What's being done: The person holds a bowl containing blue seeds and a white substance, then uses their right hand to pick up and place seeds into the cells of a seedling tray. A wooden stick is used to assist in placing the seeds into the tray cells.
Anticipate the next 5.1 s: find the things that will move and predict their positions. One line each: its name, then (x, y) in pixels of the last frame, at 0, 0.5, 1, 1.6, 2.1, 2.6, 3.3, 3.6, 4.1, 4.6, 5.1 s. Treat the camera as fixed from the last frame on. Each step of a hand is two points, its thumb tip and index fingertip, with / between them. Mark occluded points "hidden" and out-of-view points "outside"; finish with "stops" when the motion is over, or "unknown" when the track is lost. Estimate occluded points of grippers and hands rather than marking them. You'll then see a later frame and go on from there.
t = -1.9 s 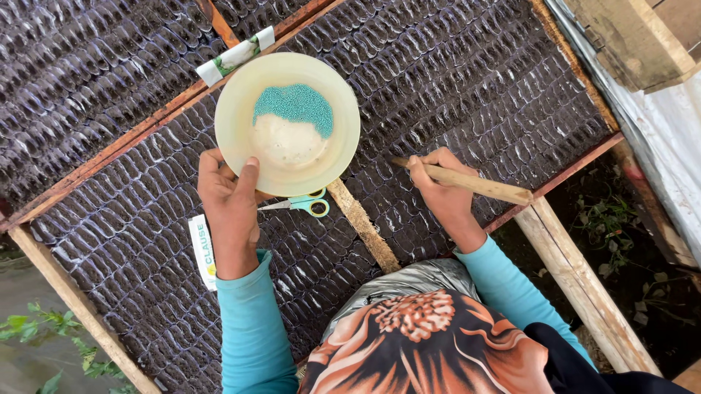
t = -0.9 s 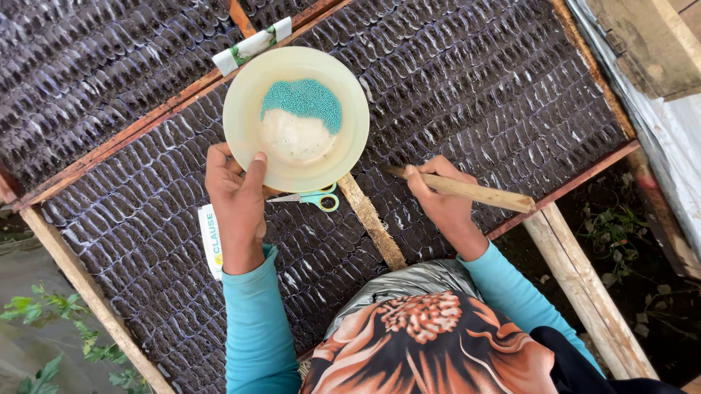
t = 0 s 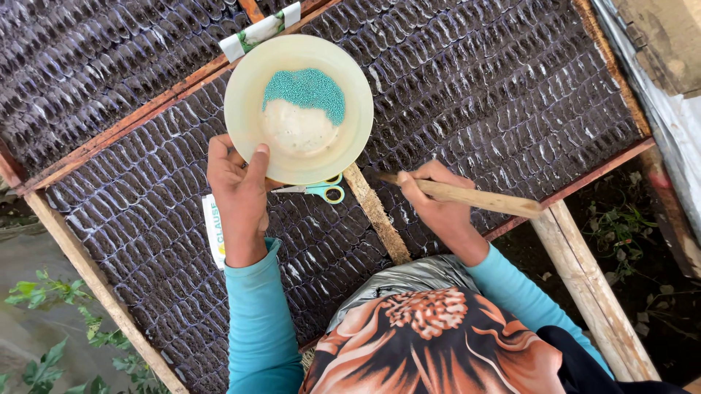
pale plastic bowl of blue seeds: (299, 109) (300, 107) (302, 107) (304, 108) (309, 107) (311, 108) (315, 106) (318, 105) (325, 101) (329, 101) (337, 102)
pointed wooden stick: (458, 194) (499, 200) (466, 239) (473, 236) (484, 229) (491, 219) (502, 215) (511, 206) (521, 197) (528, 188) (540, 186)
left hand: (258, 146)/(247, 137) (260, 145)/(248, 136) (261, 146)/(251, 136) (265, 146)/(254, 136) (269, 145)/(257, 135) (272, 144)/(261, 135) (275, 143)/(264, 134) (278, 141)/(267, 132) (285, 136)/(274, 127) (287, 136)/(277, 127) (295, 134)/(284, 124)
right hand: (402, 173)/(412, 185) (431, 184)/(430, 182) (412, 216)/(409, 207) (421, 209)/(418, 204) (436, 201)/(431, 196) (441, 193)/(439, 190) (457, 190)/(453, 186) (461, 179)/(461, 175) (475, 171)/(473, 166) (481, 160)/(480, 157) (491, 159)/(491, 155)

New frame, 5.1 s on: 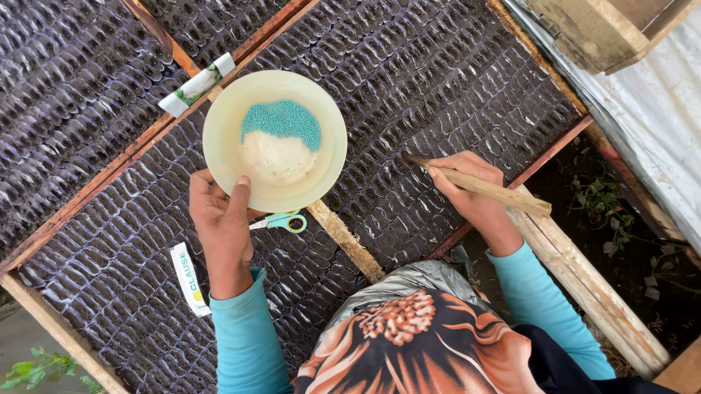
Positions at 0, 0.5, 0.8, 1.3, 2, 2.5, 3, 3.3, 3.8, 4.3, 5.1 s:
pale plastic bowl of blue seeds: (275, 141) (276, 140) (278, 140) (283, 138) (297, 132) (307, 128) (321, 122) (324, 121) (324, 117) (324, 115) (328, 113)
pointed wooden stick: (481, 185) (488, 180) (503, 177) (511, 169) (516, 163) (525, 155) (534, 151) (547, 142) (549, 141) (557, 136) (556, 129)
left hand: (239, 179)/(228, 171) (240, 177)/(230, 170) (241, 178)/(233, 170) (248, 173)/(237, 164) (258, 167)/(248, 158) (269, 162)/(260, 151) (283, 154)/(274, 145) (287, 151)/(279, 142) (289, 147)/(279, 137) (289, 144)/(278, 135) (293, 141)/(281, 131)
right hand: (432, 167)/(431, 163) (438, 161)/(437, 157) (450, 154)/(449, 150) (455, 146)/(457, 142) (467, 144)/(467, 138) (478, 132)/(477, 127) (484, 132)/(485, 127) (496, 118)/(497, 114) (497, 118)/(496, 114) (505, 113)/(506, 108) (511, 107)/(512, 102)

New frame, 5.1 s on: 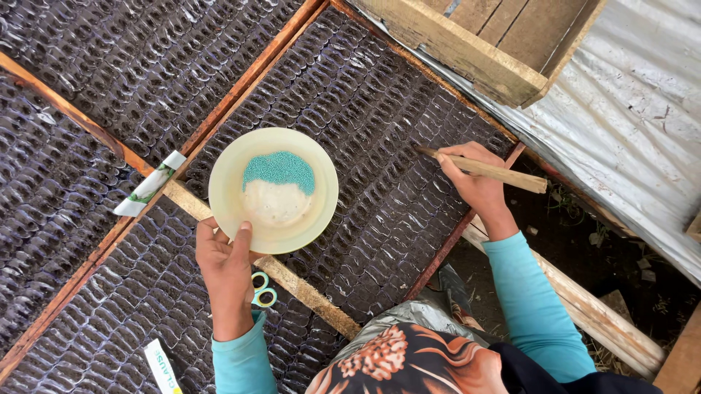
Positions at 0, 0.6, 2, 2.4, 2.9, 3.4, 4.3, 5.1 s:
pale plastic bowl of blue seeds: (273, 190) (274, 191) (276, 188) (275, 189) (274, 189) (271, 191) (291, 173) (356, 136)
pointed wooden stick: (483, 169) (491, 159) (500, 132) (507, 126) (510, 122) (514, 120) (410, 206) (403, 228)
left hand: (242, 224)/(230, 216) (243, 224)/(232, 216) (245, 222)/(233, 214) (243, 223)/(232, 214) (243, 222)/(231, 213) (239, 223)/(227, 216) (259, 205)/(248, 195) (325, 150)/(320, 138)
right hand: (440, 155)/(439, 150) (448, 147)/(448, 142) (455, 119)/(455, 115) (467, 110)/(467, 106) (472, 105)/(475, 100) (475, 101)/(477, 96) (392, 215)/(420, 238) (378, 134)/(383, 127)

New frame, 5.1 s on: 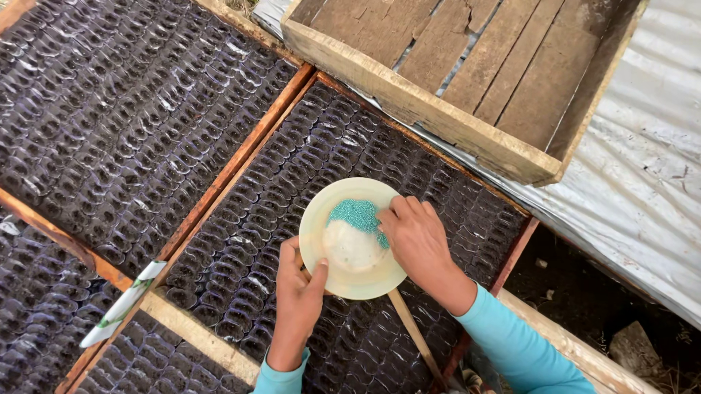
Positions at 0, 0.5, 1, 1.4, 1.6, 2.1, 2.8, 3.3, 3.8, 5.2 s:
pale plastic bowl of blue seeds: (357, 239) (366, 228) (364, 229) (359, 230) (358, 230) (358, 233) (357, 235) (361, 245) (369, 262) (360, 267)
left hand: (323, 258)/(316, 242) (333, 250)/(324, 234) (329, 252)/(320, 236) (325, 254)/(316, 238) (325, 255)/(314, 239) (325, 259)/(313, 242) (319, 263)/(312, 239) (325, 270)/(315, 245) (334, 285)/(326, 265) (325, 291)/(317, 271)
right hand: (381, 226)/(386, 220) (395, 202)/(402, 206) (439, 154)/(446, 163) (438, 155)/(448, 166) (435, 158)/(436, 168) (435, 161)/(435, 164) (439, 158)/(437, 160) (437, 173)/(435, 176) (407, 246)/(405, 256) (413, 223)/(416, 228)

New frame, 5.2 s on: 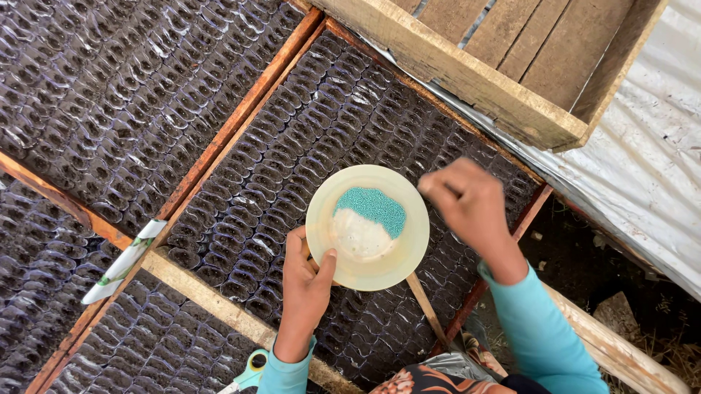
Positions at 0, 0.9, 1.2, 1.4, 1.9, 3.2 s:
pale plastic bowl of blue seeds: (367, 228) (367, 233) (364, 231) (363, 232) (361, 239) (365, 270)
left hand: (331, 251)/(323, 231) (332, 255)/(325, 236) (328, 255)/(320, 235) (325, 256)/(318, 235) (324, 263)/(315, 241) (326, 293)/(319, 272)
right hand: (423, 182)/(425, 188) (396, 221)/(407, 229) (396, 213)/(399, 214) (430, 164)/(436, 169) (426, 161)/(432, 167) (400, 250)/(408, 262)

